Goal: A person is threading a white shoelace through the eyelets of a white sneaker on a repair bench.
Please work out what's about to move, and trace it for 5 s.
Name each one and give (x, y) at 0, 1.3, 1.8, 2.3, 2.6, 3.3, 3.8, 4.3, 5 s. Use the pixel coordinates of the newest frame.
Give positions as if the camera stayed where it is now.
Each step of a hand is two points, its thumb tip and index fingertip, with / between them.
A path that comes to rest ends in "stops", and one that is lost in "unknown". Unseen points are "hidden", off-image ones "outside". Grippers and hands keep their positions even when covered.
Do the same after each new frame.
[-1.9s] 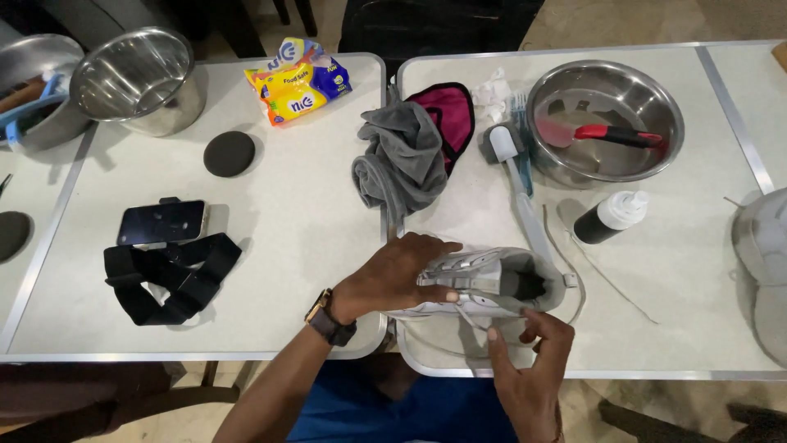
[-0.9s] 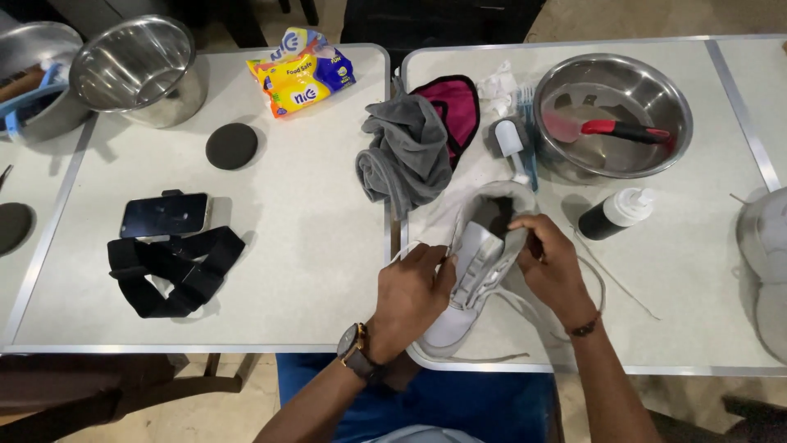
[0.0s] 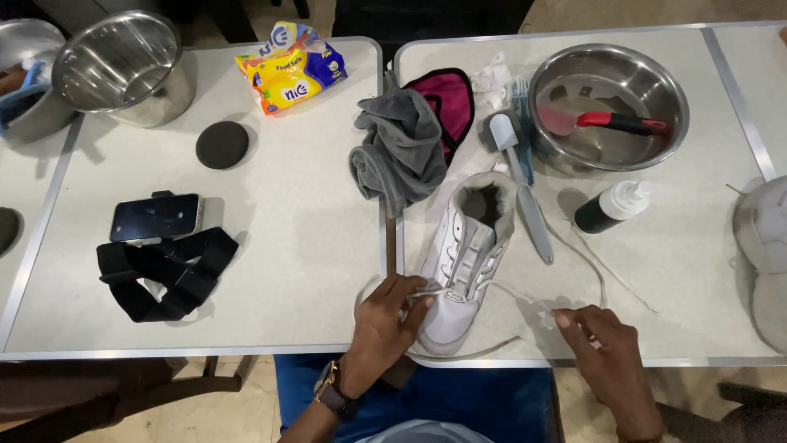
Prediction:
white shoelace: (477, 289) (484, 296) (487, 325) (484, 303) (480, 299) (492, 306) (487, 300) (483, 305) (481, 308)
left hand: (428, 297)/(426, 284) (435, 315)/(426, 288) (472, 298)/(479, 292) (483, 307)/(486, 301) (477, 309)/(484, 310) (486, 308)/(474, 277) (469, 299)/(466, 307) (467, 296)/(472, 281) (472, 294)/(473, 297)
right hand: (561, 322)/(553, 317) (618, 300)/(619, 303) (519, 354)/(518, 340) (490, 319)/(486, 300) (487, 310)/(484, 299) (497, 311)/(491, 307) (484, 310)/(483, 301) stops

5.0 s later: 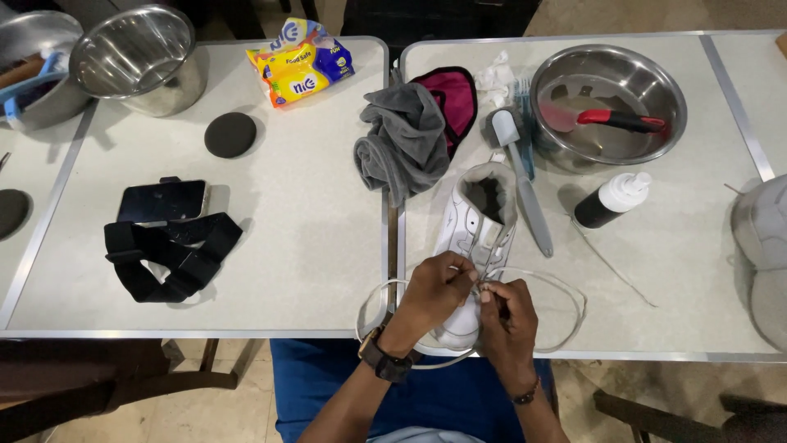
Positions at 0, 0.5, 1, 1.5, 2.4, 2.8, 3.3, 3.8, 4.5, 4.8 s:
left hand: (472, 274)/(473, 278) (468, 270)/(474, 275) (471, 276)/(478, 274) (475, 276)/(476, 279) (468, 271)/(469, 275) (461, 272)/(467, 270) (455, 267)/(462, 254) (459, 271)/(460, 253) (462, 266)/(468, 260) (460, 266)/(466, 262)
right hand: (485, 296)/(484, 284) (484, 293)/(484, 283) (486, 296)/(483, 284) (489, 297)/(485, 287) (482, 289)/(483, 278) (478, 282)/(481, 272) (483, 281)/(480, 272) (483, 286)/(477, 266) (482, 278)/(474, 264) (478, 277)/(475, 264)

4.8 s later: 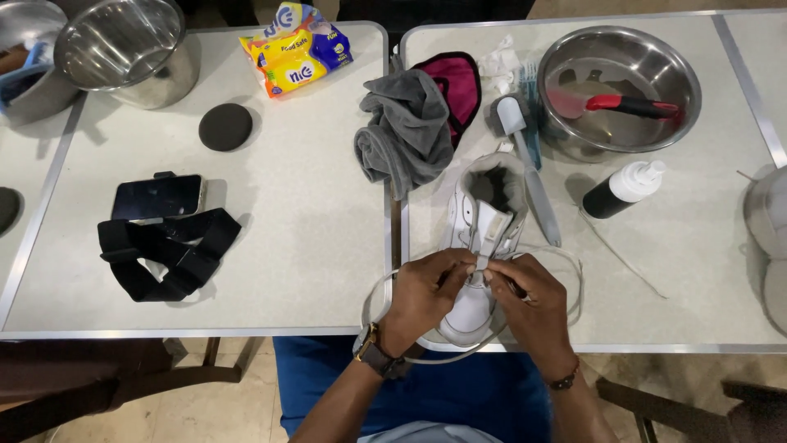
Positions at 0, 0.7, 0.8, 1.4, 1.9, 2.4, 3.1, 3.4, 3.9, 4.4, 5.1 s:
white shoelace: (482, 265) (463, 252) (458, 251) (437, 250) (425, 253) (429, 252) (427, 254) (436, 263) (461, 257) stops
left hand: (469, 262)/(476, 258) (324, 200)/(325, 203) (290, 193)/(291, 198) (123, 197)/(122, 180) (59, 216)/(47, 205) (88, 208)/(79, 200) (52, 219)/(50, 216) (398, 278)/(402, 249) (452, 255)/(456, 248) (454, 261)/(454, 259) (461, 260)/(460, 258)
right hand: (488, 273)/(484, 260) (537, 286)/(538, 260) (541, 286)/(541, 260) (512, 291)/(514, 267) (498, 273)/(507, 251) (493, 281)/(495, 270) (496, 271)/(498, 255) (488, 256)/(486, 241) (485, 251)/(481, 241) (483, 249)/(479, 242) (481, 252)/(479, 249)

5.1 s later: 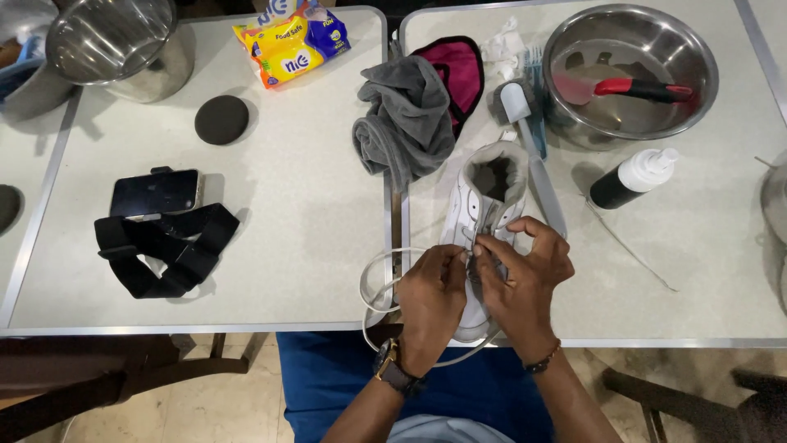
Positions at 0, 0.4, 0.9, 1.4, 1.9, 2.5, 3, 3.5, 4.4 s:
white shoelace: (465, 252) (465, 254) (466, 251) (466, 251) (468, 251) (405, 236) (399, 238) (394, 241) (388, 251)
left hand: (460, 255)/(459, 253) (453, 257)/(458, 254) (461, 255)/(461, 258) (452, 254)/(459, 252) (457, 256)/(459, 254) (457, 252)/(459, 249) (456, 250)/(461, 252) (461, 252)/(462, 251) (461, 243)/(465, 232)

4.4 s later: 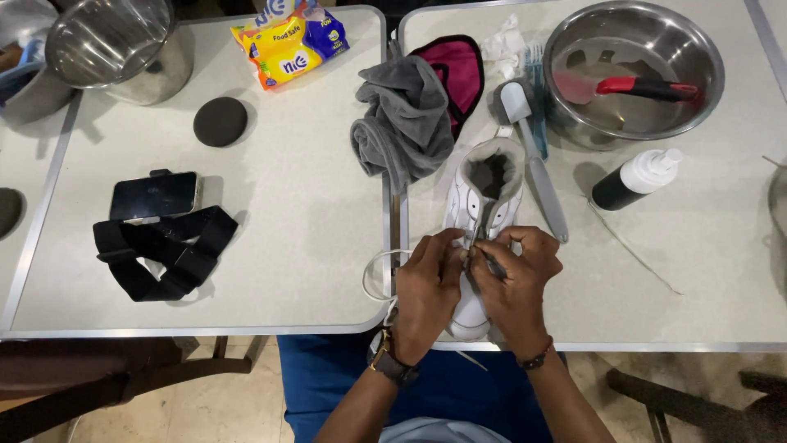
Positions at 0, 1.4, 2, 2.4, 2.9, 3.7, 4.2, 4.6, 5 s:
white shoelace: (384, 256) (373, 252) (375, 249) (376, 247) (449, 268) (445, 222) (375, 218) (371, 217) (451, 238)
left hand: (458, 248)/(461, 236) (460, 235)/(460, 243) (460, 232)/(462, 234) (455, 234)/(458, 234) (453, 199)/(457, 202) outside/(356, 9) (469, 245)/(451, 234) (463, 205)/(461, 205) (447, 197)/(447, 203)
right hand: (477, 246)/(473, 244) (469, 247)/(476, 255) (464, 254)/(473, 257) (461, 252)/(471, 258) (463, 253)/(469, 253) (468, 257)/(474, 261) (469, 250)/(475, 256) (462, 255)/(471, 258) (462, 254)/(470, 251)

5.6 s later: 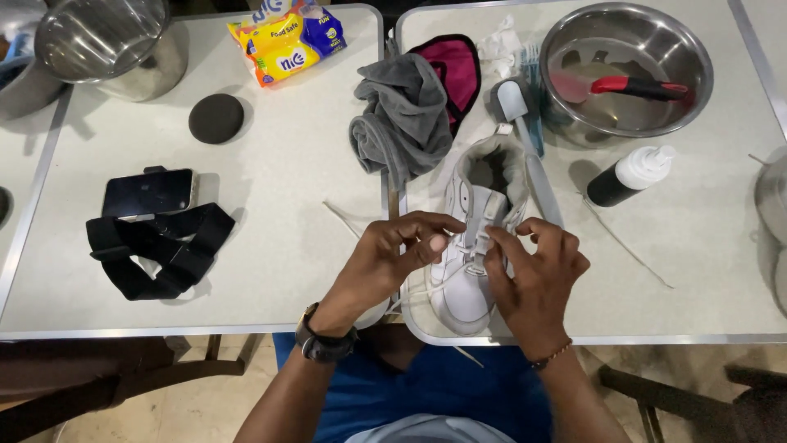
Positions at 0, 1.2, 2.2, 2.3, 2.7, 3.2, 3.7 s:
white shoelace: (455, 252) (401, 229) (477, 237) (477, 237) (481, 235) (483, 235) (486, 238)
left hand: (448, 239)/(449, 258) (171, 165)/(32, 54) (464, 233)/(469, 228) (464, 231)/(469, 226) (468, 230)/(473, 228) (473, 230)/(481, 225) (475, 233)/(482, 229)
right hand: (496, 246)/(491, 230) (479, 241)/(496, 244) (490, 243)/(493, 235) (491, 242)/(494, 235) (497, 242)/(495, 232) stops

